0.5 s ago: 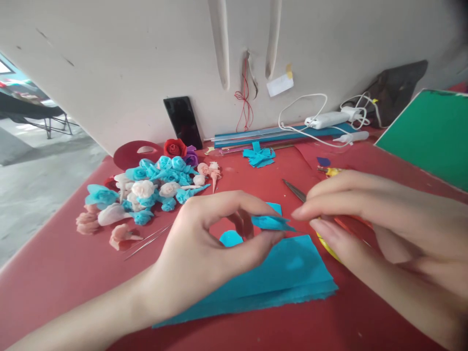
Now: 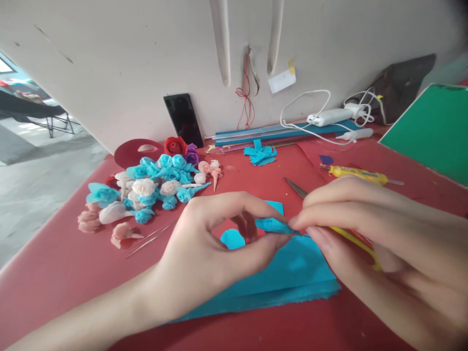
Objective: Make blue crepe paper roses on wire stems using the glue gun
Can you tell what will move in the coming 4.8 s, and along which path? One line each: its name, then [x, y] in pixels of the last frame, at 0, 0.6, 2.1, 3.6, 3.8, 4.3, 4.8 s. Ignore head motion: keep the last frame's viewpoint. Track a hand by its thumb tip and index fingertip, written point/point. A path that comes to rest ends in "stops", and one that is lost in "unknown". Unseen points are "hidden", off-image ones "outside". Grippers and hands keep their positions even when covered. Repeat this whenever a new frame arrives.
blue paper rose on wire stem: [275, 226] [273, 225] [271, 220] [248, 190] stops
left hand: [272, 230]/[280, 227] [280, 232]/[278, 226] [276, 226]/[282, 222] [274, 216]/[268, 231] [281, 223]/[277, 230] [274, 216]/[268, 222] [279, 222]/[279, 228]
right hand: [315, 225]/[301, 229] [328, 236]/[307, 234] [287, 225]/[287, 235] [280, 231]/[278, 249] [281, 234]/[288, 259] [277, 233]/[277, 250] [276, 234]/[290, 263]

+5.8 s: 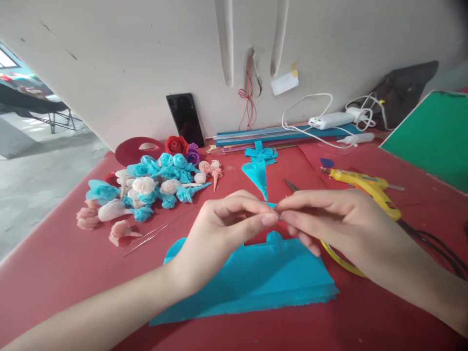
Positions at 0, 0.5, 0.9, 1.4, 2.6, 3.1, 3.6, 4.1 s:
blue paper rose on wire stem: [257, 176] [295, 190] [352, 134] [429, 82] [313, 176] [336, 148] [306, 179] [346, 128]
left hand: [277, 216]/[278, 227] [284, 228]/[285, 236] [281, 229]/[277, 238] [280, 232]/[274, 242] [278, 224]/[275, 226] [268, 208]/[268, 208] [258, 194]/[260, 198] [261, 204]/[256, 198]
right hand: [276, 215]/[272, 221] [279, 215]/[285, 227] [315, 169]/[334, 188] [358, 138]/[363, 148] [310, 204]/[314, 221] [335, 164]/[317, 177] [310, 209]/[294, 207] [337, 156]/[330, 165]

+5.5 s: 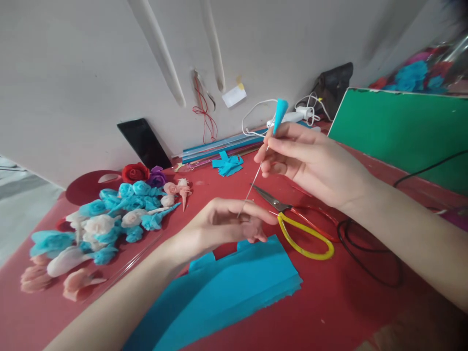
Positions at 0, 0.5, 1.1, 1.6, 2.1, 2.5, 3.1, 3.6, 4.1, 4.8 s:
blue paper rose on wire stem: [279, 114] [308, 92] [277, 111] [261, 125] [253, 132] [266, 121] [382, 109] [373, 190] [364, 276] [228, 320]
left hand: [266, 228]/[278, 226] [215, 177]/[218, 177] [195, 148]/[193, 146] [223, 182]/[232, 171] [268, 209]/[272, 216] [252, 200]/[255, 217] [249, 200]/[255, 208] [243, 206]/[249, 194] [246, 195]/[243, 227] [245, 200]/[237, 224]
right hand: [265, 139]/[267, 145] [292, 113]/[297, 119] [269, 134]/[270, 144] [259, 144]/[256, 152] [259, 154]/[257, 163] [265, 149]/[282, 157] [411, 158]/[348, 214] unknown

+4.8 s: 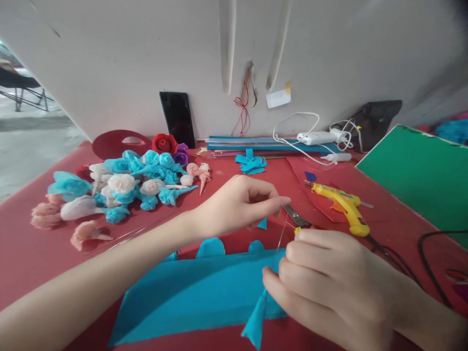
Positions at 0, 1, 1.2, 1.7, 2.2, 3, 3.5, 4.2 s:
blue paper rose on wire stem: [256, 322] [278, 226] [279, 227] [278, 232] [283, 238] [278, 238] stops
left hand: [289, 202]/[272, 224] [249, 250]/[262, 235] [254, 255]/[265, 241] [253, 256]/[264, 245] [250, 256]/[265, 255] [250, 255]/[270, 240] [251, 259]/[265, 253] [253, 258]/[265, 252]
right hand: [288, 289]/[273, 293] [282, 244]/[287, 258] [285, 244]/[289, 254] [286, 251]/[286, 259] [291, 261]/[289, 261] [284, 258]/[281, 260] [293, 260]/[284, 257] [291, 255]/[287, 259]

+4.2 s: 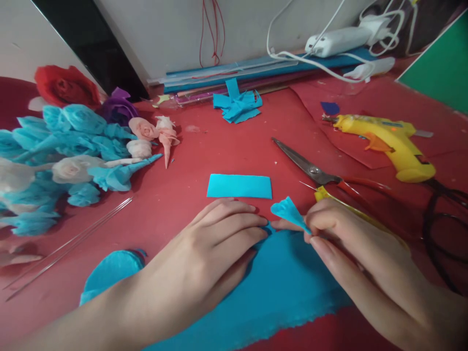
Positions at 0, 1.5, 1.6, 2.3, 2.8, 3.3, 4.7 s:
blue paper rose on wire stem: [290, 213] [292, 205] [293, 204] [298, 187] [333, 158] hidden hidden
small blue paper petal: [269, 230] [273, 226] [273, 224] [278, 210] [269, 199] [266, 199] hidden
left hand: [253, 251]/[272, 237] [252, 258]/[274, 244] [252, 259]/[274, 244] [245, 241]/[266, 230] [270, 208]/[280, 199] [282, 202]/[280, 208] unknown
right hand: [318, 242]/[312, 250] [317, 234]/[303, 237] [320, 234]/[309, 239] [315, 210]/[306, 212] [354, 194]/[348, 214] unknown

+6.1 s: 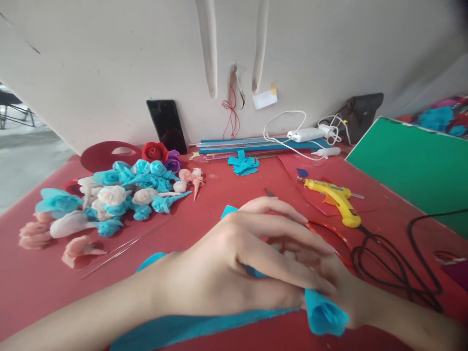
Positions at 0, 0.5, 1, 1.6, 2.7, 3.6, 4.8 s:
blue paper rose on wire stem: [324, 313] [320, 310] [329, 285] [405, 260] [299, 257] [294, 239] [282, 218]
small blue paper petal: [254, 272] [253, 271] [269, 268] [292, 224] [291, 236] [299, 245] [284, 222]
left hand: [315, 306]/[328, 303] [315, 307]/[327, 305] [313, 306]/[339, 226] [298, 245]/[319, 231] [286, 236]/[309, 248] [301, 267]/[319, 257] [282, 232]/[293, 181]

